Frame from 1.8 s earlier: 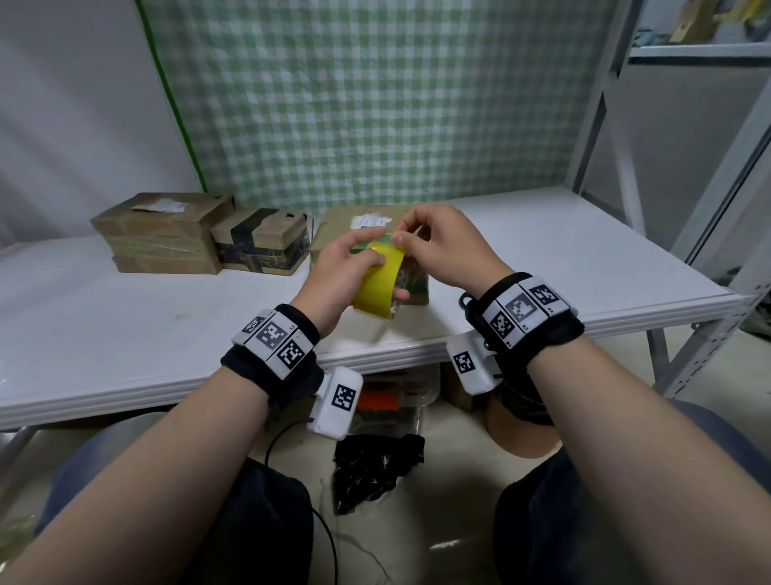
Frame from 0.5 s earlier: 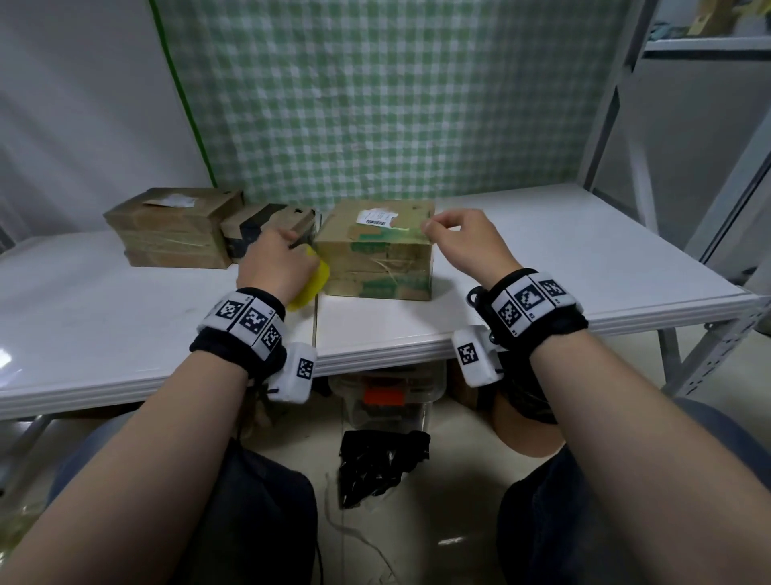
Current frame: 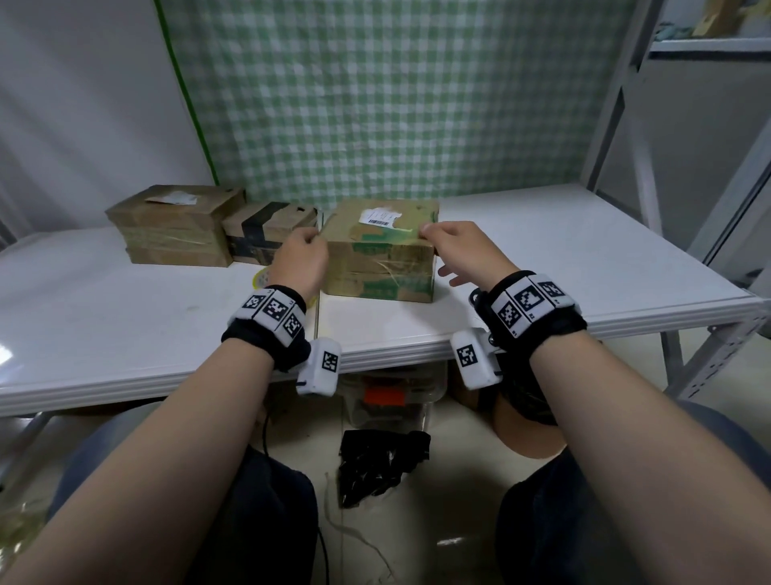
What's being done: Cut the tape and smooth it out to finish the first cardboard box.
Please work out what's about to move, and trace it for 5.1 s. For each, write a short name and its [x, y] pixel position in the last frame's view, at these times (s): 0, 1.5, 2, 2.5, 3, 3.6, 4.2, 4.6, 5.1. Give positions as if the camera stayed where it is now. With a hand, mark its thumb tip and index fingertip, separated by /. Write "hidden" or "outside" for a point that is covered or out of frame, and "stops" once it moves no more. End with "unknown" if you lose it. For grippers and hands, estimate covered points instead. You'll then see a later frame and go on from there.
cardboard box with green print: [378, 250] [372, 288] [371, 253] [370, 278] [373, 278] [372, 276] [364, 270] [363, 288] [366, 290]
left hand: [320, 237]/[322, 233] [363, 254]/[309, 248] [336, 216]/[311, 211] [352, 209]/[313, 208] [353, 218]/[320, 210] [351, 215]/[318, 212] [336, 203]/[313, 216] [366, 255]/[316, 248] [360, 259]/[313, 243]
right hand: [424, 223]/[418, 236] [427, 225]/[436, 242] [426, 177]/[425, 212] [385, 210]/[416, 205] [380, 204]/[414, 219] [422, 195]/[435, 228] [405, 205]/[416, 234] [363, 258]/[402, 238] [390, 228]/[423, 248]

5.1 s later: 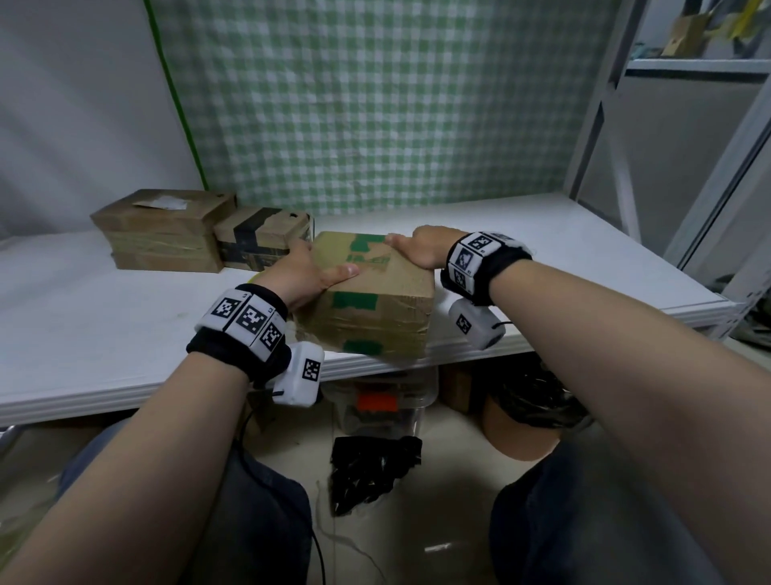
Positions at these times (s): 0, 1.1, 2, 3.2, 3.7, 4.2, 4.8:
cardboard box with green print: [367, 296] [366, 280] [367, 284] [367, 244] [374, 273] [378, 274] [416, 209]
left hand: [356, 265]/[308, 249] [337, 204]/[300, 218] [343, 226]/[316, 229] [302, 195]/[302, 216] [334, 255]/[314, 250] [328, 258]/[329, 267] [378, 214]/[384, 210]
right hand: [385, 235]/[416, 254] [406, 199]/[425, 225] [375, 212]/[407, 235] [423, 185]/[421, 217] [414, 235]/[413, 250] [417, 250]/[427, 251] [451, 197]/[456, 192]

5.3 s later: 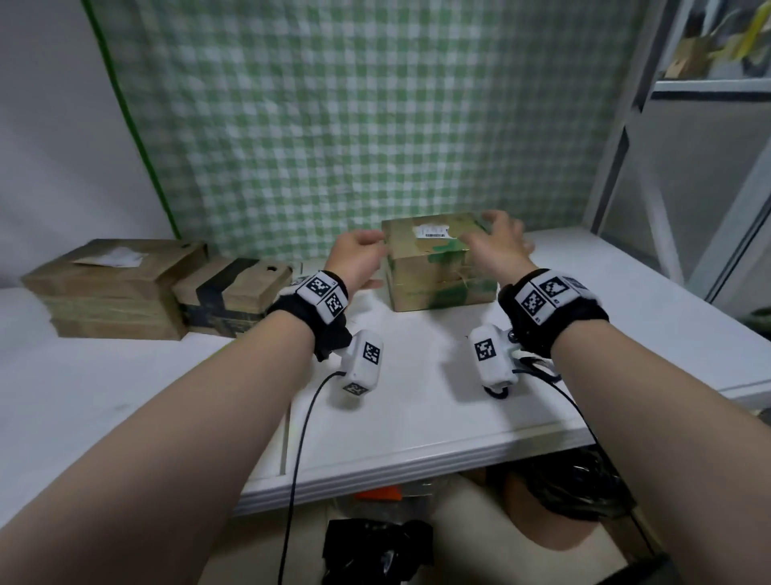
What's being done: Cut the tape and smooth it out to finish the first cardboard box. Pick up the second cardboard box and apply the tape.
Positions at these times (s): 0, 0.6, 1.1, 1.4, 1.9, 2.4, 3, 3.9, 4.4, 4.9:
yellow tape roll: [211, 385] [211, 385] [211, 385] [211, 385] [211, 385] [211, 385] [211, 385] [230, 378] [298, 418] [372, 413]
small cardboard box with black tape: [233, 296] [247, 297] [241, 298] [299, 307] [393, 366] [371, 355] [363, 375] [353, 384] [302, 389] [302, 389]
left hand: [386, 246]/[387, 236] [248, 287]/[237, 279] [236, 280]/[237, 281] [279, 261]/[280, 263] [351, 307]/[345, 286] [349, 318]/[347, 316] [328, 342]/[322, 320] [251, 346]/[235, 358] [319, 332]/[336, 342] [380, 361]/[384, 347]
right hand: [464, 232]/[482, 217] [261, 295]/[292, 256] [253, 314]/[281, 277] [317, 311]/[346, 271] [427, 371]/[431, 302] [410, 371]/[406, 308] [410, 397]/[401, 322] [394, 379]/[407, 326] [351, 296]/[354, 300] [375, 313]/[378, 316]

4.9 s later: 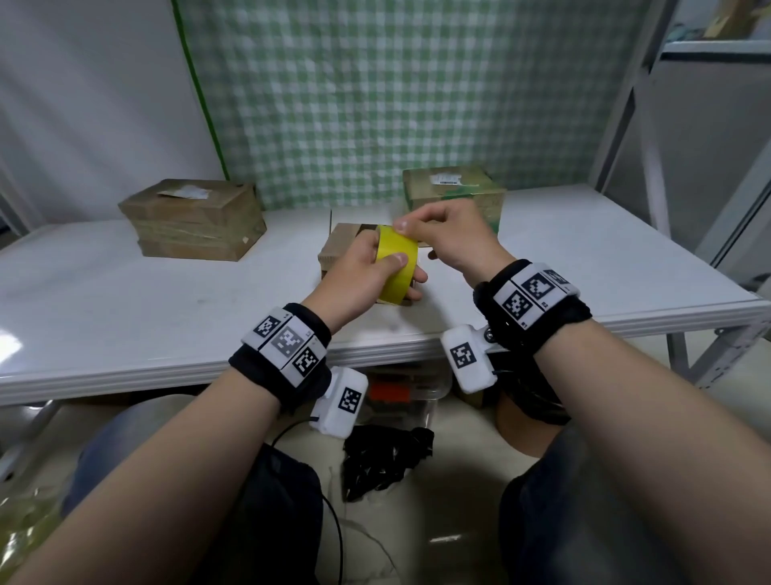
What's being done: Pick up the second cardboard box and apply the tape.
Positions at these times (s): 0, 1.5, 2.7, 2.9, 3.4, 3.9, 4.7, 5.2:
yellow tape roll: [395, 265] [387, 294] [396, 311] [396, 309] [394, 308] [394, 321] [388, 357] [404, 329]
small cardboard box with black tape: [347, 251] [347, 251] [347, 251] [360, 251] [363, 252] [366, 259] [366, 269] [375, 256]
left hand: [400, 252]/[402, 248] [394, 252]/[389, 236] [409, 271]/[389, 244] [412, 272]/[385, 244] [412, 273]/[393, 242] [407, 278]/[390, 274] [406, 308]/[414, 326] [409, 280]/[415, 292]
right hand: [397, 223]/[399, 225] [400, 198]/[406, 203] [396, 242]/[395, 229] [394, 251]/[397, 228] [386, 235]/[394, 238] [394, 236]/[401, 225] [394, 275]/[390, 243] [424, 234]/[426, 229]

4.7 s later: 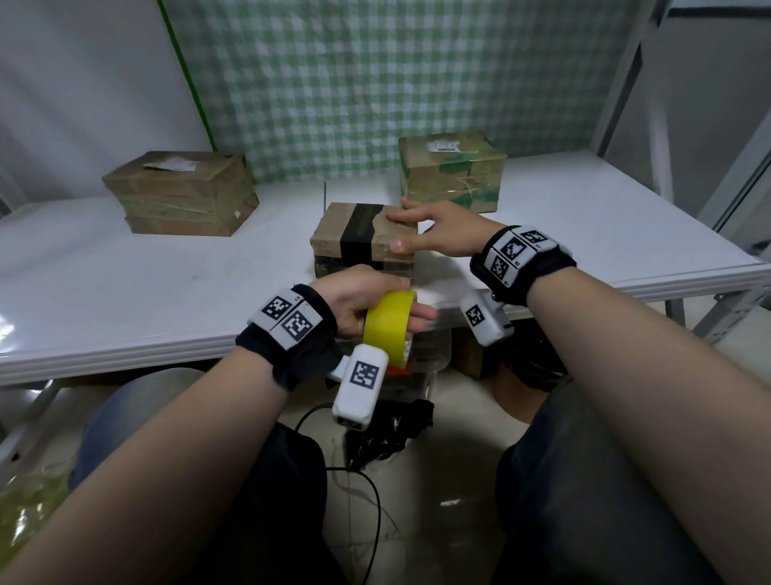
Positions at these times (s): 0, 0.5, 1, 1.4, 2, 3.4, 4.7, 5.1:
yellow tape roll: [389, 327] [403, 299] [402, 297] [400, 299] [399, 299] [384, 317] [380, 302] [381, 299]
small cardboard box with black tape: [364, 239] [373, 226] [373, 226] [373, 226] [373, 226] [373, 226] [374, 226] [367, 224]
black-handled scissors: [485, 254] [485, 254] [502, 251] [478, 228] [471, 267] [462, 270] [452, 260] [452, 260]
left hand: [406, 278]/[414, 297] [408, 249]/[415, 262] [409, 250]/[416, 263] [409, 250]/[413, 264] [409, 252]/[414, 267] [404, 273]/[408, 288] [394, 260]/[401, 271] [393, 256]/[400, 264]
right hand: [392, 245]/[388, 213] [423, 202]/[424, 197] [489, 264]/[525, 261] [478, 243]/[486, 253] [467, 276]/[470, 288] [455, 293]/[460, 278] [404, 254]/[392, 207] [413, 253]/[394, 215]

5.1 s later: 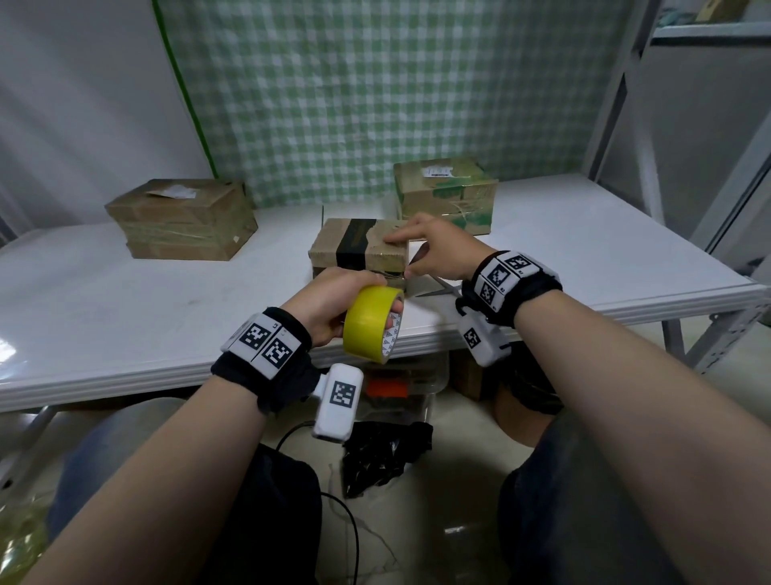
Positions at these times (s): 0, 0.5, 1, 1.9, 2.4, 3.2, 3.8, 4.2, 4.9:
yellow tape roll: [373, 323] [376, 319] [387, 292] [379, 288] [375, 303] [376, 306] [380, 308] [372, 305] [402, 267]
small cardboard box with black tape: [360, 250] [358, 248] [350, 242] [350, 242] [350, 242] [350, 242] [352, 245] [352, 241] [360, 213]
left hand: [386, 281]/[393, 289] [388, 274]/[394, 285] [389, 260]/[389, 249] [389, 247]/[388, 248] [385, 256]/[375, 234] [389, 265]/[375, 244] [393, 266]/[390, 246] [377, 254]/[346, 227] [336, 224]/[322, 193]
right hand: [407, 276]/[388, 240] [404, 260]/[387, 233] [396, 249]/[401, 258] [393, 209]/[400, 214] [404, 190]/[415, 192] [401, 215]/[412, 229] [373, 234]/[384, 219] [391, 210]/[421, 194] [418, 172]/[414, 211]

